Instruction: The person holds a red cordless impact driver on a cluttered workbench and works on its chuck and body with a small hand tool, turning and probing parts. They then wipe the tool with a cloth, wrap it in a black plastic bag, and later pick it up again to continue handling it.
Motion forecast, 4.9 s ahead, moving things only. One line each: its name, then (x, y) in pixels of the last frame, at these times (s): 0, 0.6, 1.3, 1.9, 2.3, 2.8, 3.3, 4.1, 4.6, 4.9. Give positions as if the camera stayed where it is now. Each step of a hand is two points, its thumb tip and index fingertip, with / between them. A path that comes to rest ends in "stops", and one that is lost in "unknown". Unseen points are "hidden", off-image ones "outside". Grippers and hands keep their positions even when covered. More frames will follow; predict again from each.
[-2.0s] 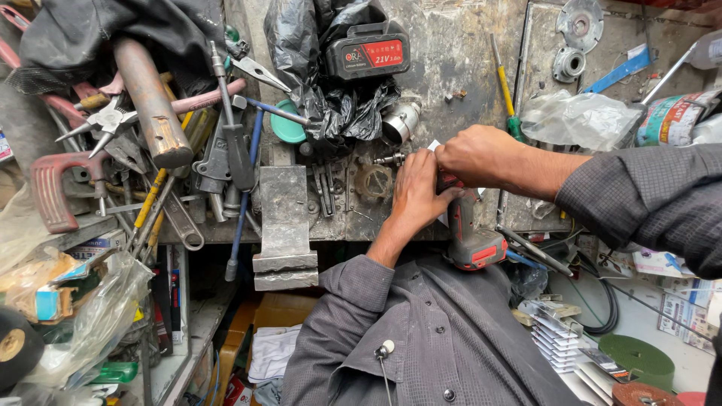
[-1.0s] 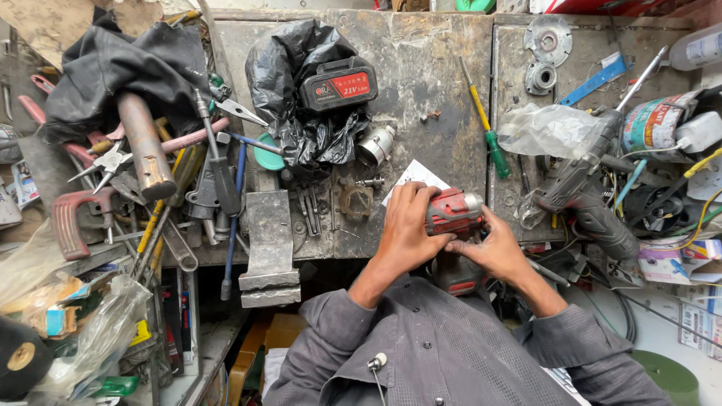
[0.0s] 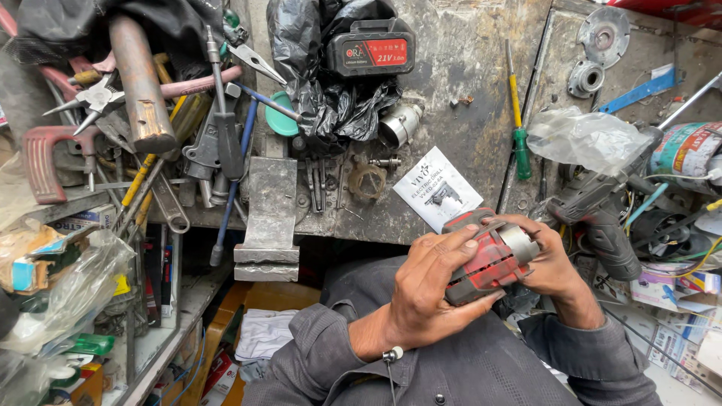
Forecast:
red and grey cordless impact driver: (487, 259) (481, 255) (465, 233) (475, 211) (475, 217) (479, 228) (470, 226) (473, 242) (482, 242) (489, 242)
small blue-handled screwdriver: hidden hidden (546, 212) (506, 273) (485, 276) (493, 276) (488, 273) (484, 289) (496, 284) (498, 282)
left hand: (495, 298)/(473, 244) (491, 289)/(463, 231) (465, 274)/(460, 201) (472, 267)/(447, 196) (478, 272)/(448, 200) (485, 274)/(453, 204) (474, 276)/(447, 208) (479, 290)/(453, 215) (484, 293)/(460, 215) (480, 287)/(467, 206)
right hand: (498, 273)/(492, 223) (490, 264)/(488, 218) (506, 227)/(519, 185) (506, 284)/(514, 262) (501, 291)/(495, 272) (511, 283)/(514, 271) (497, 273)/(495, 286) (486, 303)/(496, 303) (494, 292)/(491, 291) (496, 300)/(501, 283)

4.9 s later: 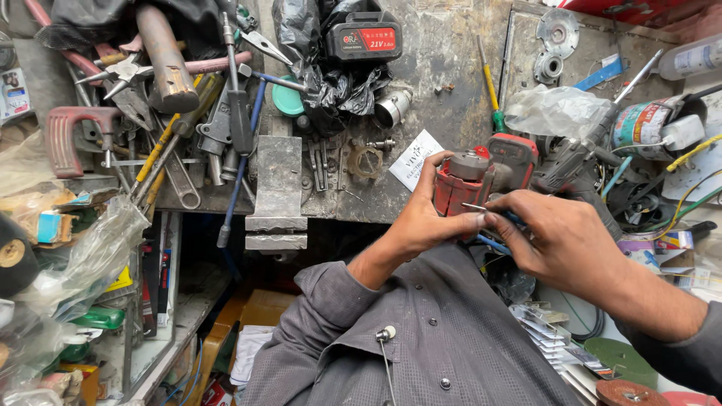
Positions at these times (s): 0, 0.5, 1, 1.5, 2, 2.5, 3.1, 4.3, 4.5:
red and grey cordless impact driver: (482, 178) (491, 178) (497, 187) (479, 182) (483, 189) (485, 193) (484, 198) (473, 198) (480, 201)
small blue-handled screwdriver: (494, 211) (483, 243) (477, 248) (489, 240) (500, 250) (501, 252) (502, 255) (504, 260) (488, 249)
left hand: (479, 217)/(458, 154) (435, 188)/(458, 149) (432, 199)/(467, 157) (454, 178)/(460, 150) (463, 172)/(478, 157) (468, 172)/(485, 157) (446, 172)/(484, 161) (431, 180)/(467, 164) (445, 183)/(471, 169)
right hand: (494, 227)/(496, 211) (500, 264)/(492, 237) (487, 268)/(488, 244) (519, 256)/(501, 225) (511, 254)/(512, 251) (514, 259)/(521, 249) (514, 269)/(516, 252) (487, 263)/(482, 255) (495, 271)/(488, 254)

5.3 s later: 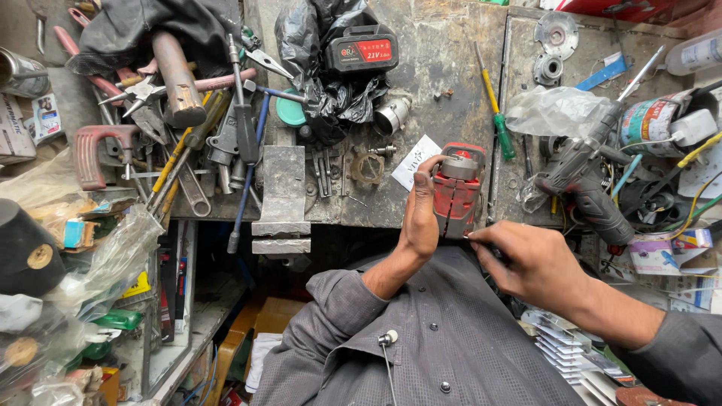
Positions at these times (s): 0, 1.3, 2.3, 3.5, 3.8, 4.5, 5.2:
red and grey cordless impact driver: (458, 191) (458, 190) (462, 181) (461, 198) (465, 205) (466, 192) (465, 188)
small blue-handled screwdriver: (472, 238) (468, 236) (473, 236) (525, 189) (521, 201) (501, 219) (492, 223)
left hand: (416, 173)/(451, 159) (406, 173)/(444, 159) (456, 201)/(448, 157) (380, 166)/(451, 171) (377, 169)/(454, 175) (388, 169)/(448, 169) (401, 181)/(441, 163)
right hand: (480, 252)/(478, 239) (483, 245)/(475, 238) (469, 239)/(471, 239) (511, 203)/(512, 173) (520, 215)/(515, 185) (499, 226)/(504, 211) (484, 226)/(492, 218)

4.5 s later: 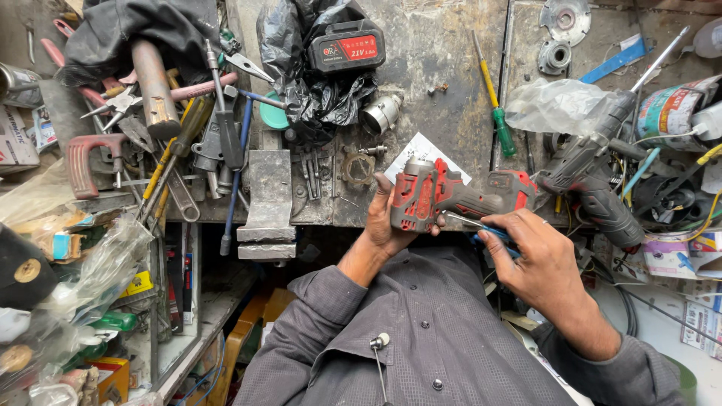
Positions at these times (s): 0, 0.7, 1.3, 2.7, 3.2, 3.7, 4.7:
red and grey cordless impact driver: (453, 197) (450, 195) (453, 202) (460, 205) (463, 213) (463, 207) (460, 203)
small blue-handled screwdriver: (485, 229) (477, 232) (483, 239) (475, 237) (475, 242) (489, 246) (497, 248)
left hand: (371, 175)/(437, 172) (381, 189)/(428, 166) (432, 238)/(439, 174) (448, 254)/(445, 188) (455, 255)/(449, 195) (453, 250)/(448, 186) (444, 247)/(442, 181)
right hand: (483, 236)/(488, 221) (468, 235)/(478, 226) (487, 226)/(476, 247) (476, 238)/(474, 255) (484, 252)/(494, 254) (487, 238)/(484, 251) (493, 236)/(476, 236)

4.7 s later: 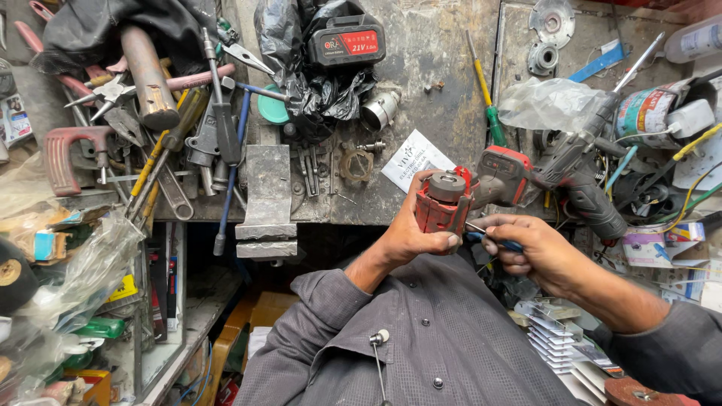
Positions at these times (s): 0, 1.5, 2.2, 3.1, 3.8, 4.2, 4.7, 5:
small blue-handled screwdriver: (498, 240) (500, 219) (501, 226) (476, 231) (481, 237) (485, 233) (470, 216) (501, 214)
left hand: (451, 239)/(445, 176) (409, 202)/(438, 167) (442, 219)/(446, 179) (473, 235)/(451, 176) (475, 240)/(451, 176) (470, 231)/(442, 169) (467, 247)/(450, 169) (434, 221)/(441, 169)
right hand: (494, 228)/(477, 229) (508, 235)/(496, 208) (496, 233)/(503, 214) (493, 240)/(492, 222) (490, 232)/(490, 254) (476, 236)/(483, 224) (481, 230)/(478, 211) (496, 221)/(495, 205)

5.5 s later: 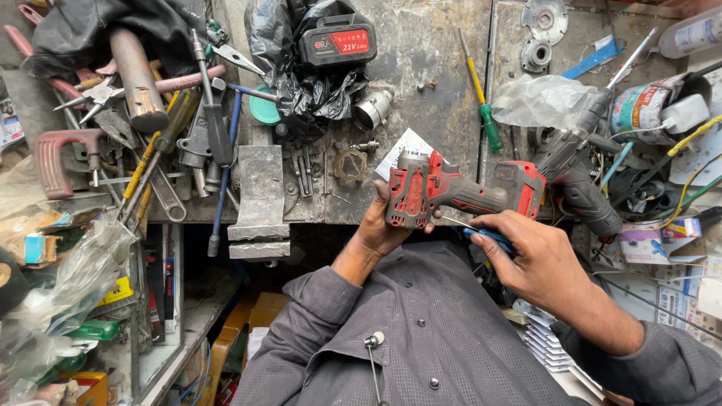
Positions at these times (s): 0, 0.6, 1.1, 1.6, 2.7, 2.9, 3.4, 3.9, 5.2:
red and grey cordless impact driver: (457, 193) (452, 188) (447, 187) (443, 181) (442, 172) (445, 174) stops
small blue-handled screwdriver: (481, 232) (455, 234) (456, 229) (448, 217) (469, 185) (484, 187) (440, 201) (422, 200) (473, 239)
left hand: (373, 183)/(429, 174) (405, 193)/(430, 162) (396, 178)/(427, 162) (386, 174)/(423, 159) (427, 163)/(394, 176) (420, 165)/(387, 173) (439, 202)/(443, 196) (416, 188)/(422, 184) (471, 225)/(470, 223)
right hand: (477, 243)/(478, 224) (458, 245)/(464, 239) (463, 244)/(462, 229) (462, 232)/(452, 212) (460, 184)/(465, 168) (472, 184)/(477, 171) (442, 205)/(439, 202) (549, 263)/(538, 259) (567, 300)/(549, 269)

